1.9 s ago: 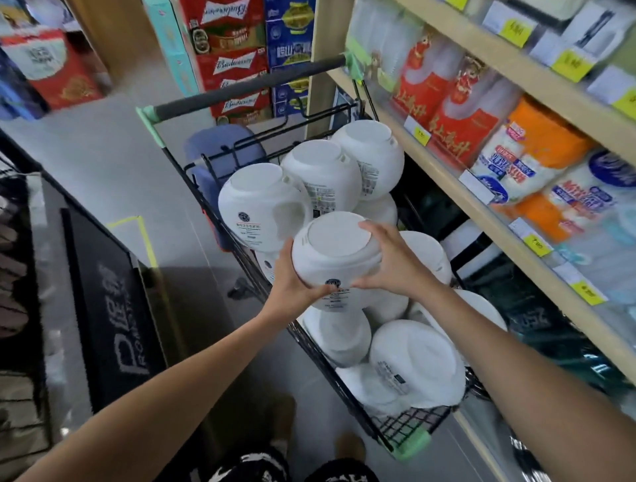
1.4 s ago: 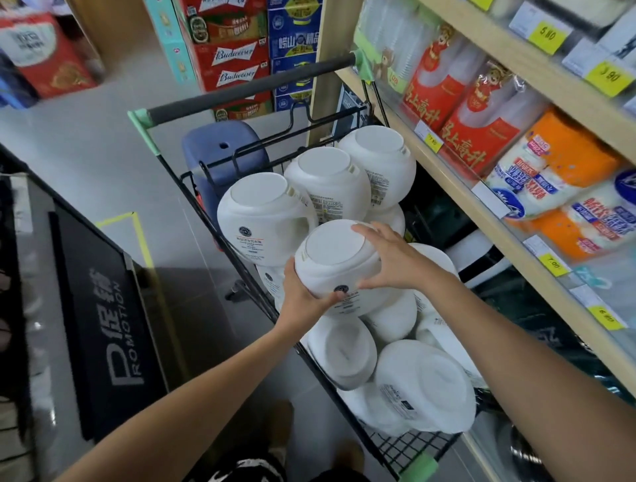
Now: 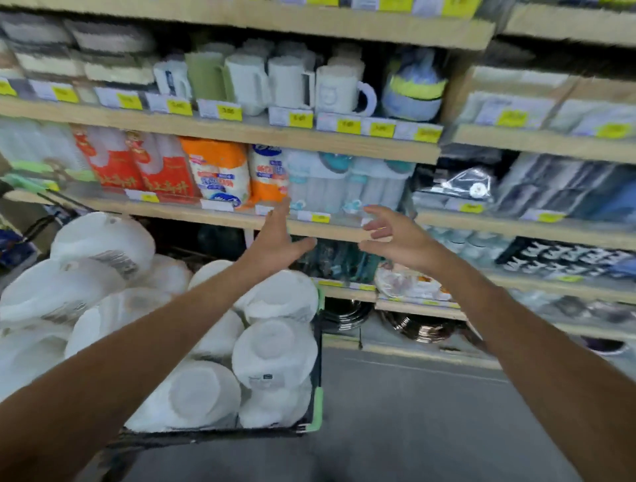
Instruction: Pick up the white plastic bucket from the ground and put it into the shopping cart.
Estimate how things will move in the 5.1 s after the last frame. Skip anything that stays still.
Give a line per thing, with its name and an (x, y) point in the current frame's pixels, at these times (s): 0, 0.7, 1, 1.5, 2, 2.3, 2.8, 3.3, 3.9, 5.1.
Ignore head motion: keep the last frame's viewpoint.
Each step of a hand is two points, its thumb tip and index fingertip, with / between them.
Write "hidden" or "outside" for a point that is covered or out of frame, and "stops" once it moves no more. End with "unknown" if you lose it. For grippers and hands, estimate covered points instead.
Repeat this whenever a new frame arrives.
left hand: (316, 237)/(290, 197) outside outside outside outside outside outside outside outside outside
right hand: (356, 245)/(359, 209) outside outside outside outside outside outside outside outside outside

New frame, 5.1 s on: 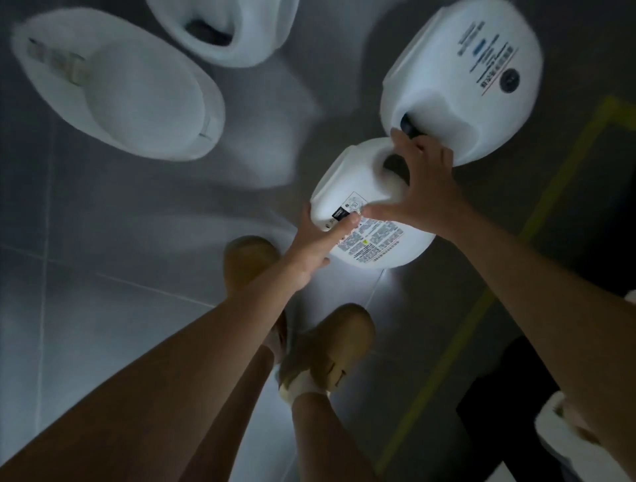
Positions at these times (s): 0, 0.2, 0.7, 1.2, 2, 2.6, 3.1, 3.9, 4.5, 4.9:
white plastic bucket: (370, 207) (367, 206) (335, 229) hidden hidden hidden hidden hidden outside outside
left hand: (362, 215)/(333, 204) (360, 213)/(336, 200) (309, 207)/(247, 154) unknown
right hand: (364, 210)/(393, 130) (361, 203)/(394, 129) (332, 195)/(443, 17) unknown

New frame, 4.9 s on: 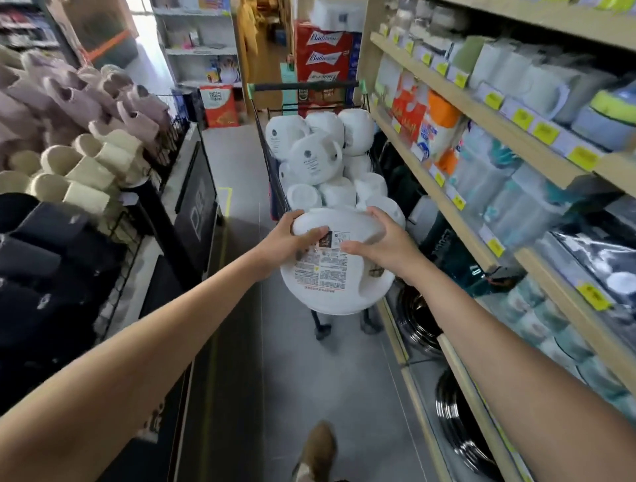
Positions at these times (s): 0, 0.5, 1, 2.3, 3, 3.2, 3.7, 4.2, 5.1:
white plastic bucket: (336, 261) (361, 178) (371, 135) (356, 131) (353, 121) (358, 125) hidden hidden hidden
left hand: (325, 227)/(309, 213) (360, 146)/(353, 157) (377, 117)/(374, 133) (364, 128)/(354, 131) (377, 137)/(381, 129) (409, 147)/(417, 141) (512, 300)/(540, 293) outside unknown
right hand: (341, 241)/(364, 205) (365, 173)/(389, 153) (372, 142)/(401, 128) (353, 150)/(374, 130) (389, 147)/(401, 144) (421, 164)/(432, 162) (519, 329)/(549, 338) outside unknown

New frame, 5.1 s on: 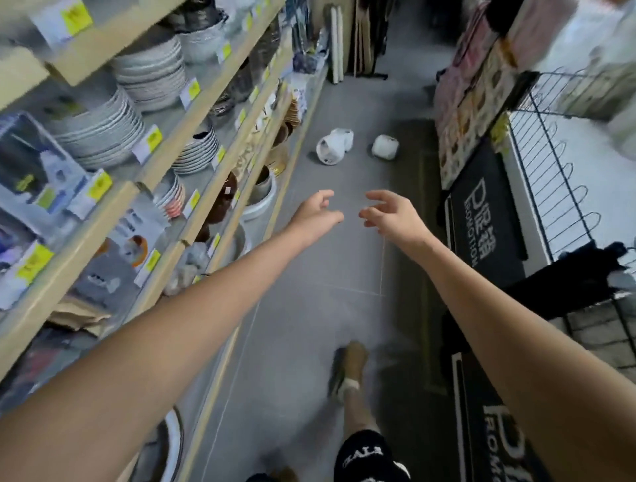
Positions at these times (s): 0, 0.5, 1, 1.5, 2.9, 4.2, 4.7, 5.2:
white plastic bucket: (330, 150) (330, 150) (330, 150) (330, 150) (330, 150) (325, 146) (334, 127) (337, 89)
left hand: (341, 213)/(333, 192) (362, 117)/(353, 112) (358, 77)/(345, 74) (366, 63)/(348, 57) (336, 134)/(326, 127) (327, 145)/(314, 140) (334, 117)/(320, 118) (338, 72)/(319, 80)
right hand: (365, 208)/(365, 195) (384, 113)/(383, 109) (373, 73)/(374, 72) (372, 56)/(376, 56) (343, 128)/(349, 130) (328, 147)/(329, 141) (340, 125)/(339, 123) (346, 86)/(340, 84)

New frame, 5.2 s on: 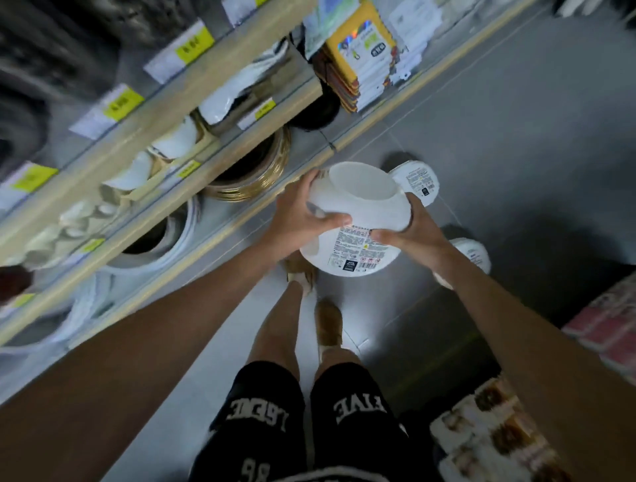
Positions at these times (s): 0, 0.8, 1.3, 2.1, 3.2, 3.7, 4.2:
white plastic bucket: (356, 219) outside outside outside outside outside outside
left hand: (351, 220)/(321, 172) outside outside unknown
right hand: (369, 241)/(386, 199) outside outside outside outside outside outside

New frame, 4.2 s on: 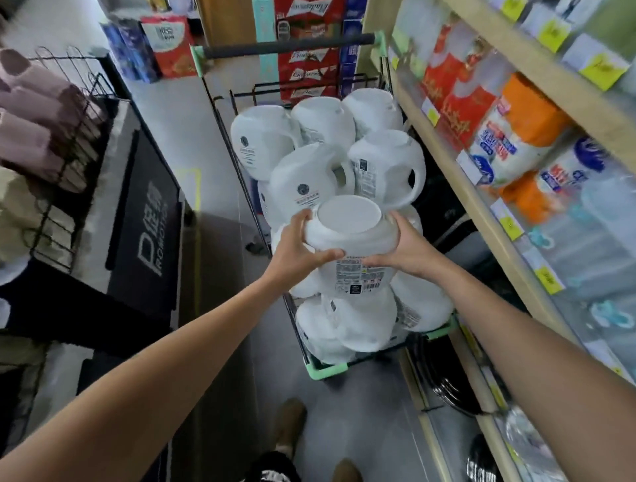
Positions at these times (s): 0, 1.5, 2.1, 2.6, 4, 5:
white plastic bucket: (350, 245) (350, 225) hidden hidden hidden hidden
left hand: (345, 254)/(312, 211) (527, 283)/(525, 233) unknown
right hand: (361, 261)/(379, 212) (550, 326)/(564, 312) unknown

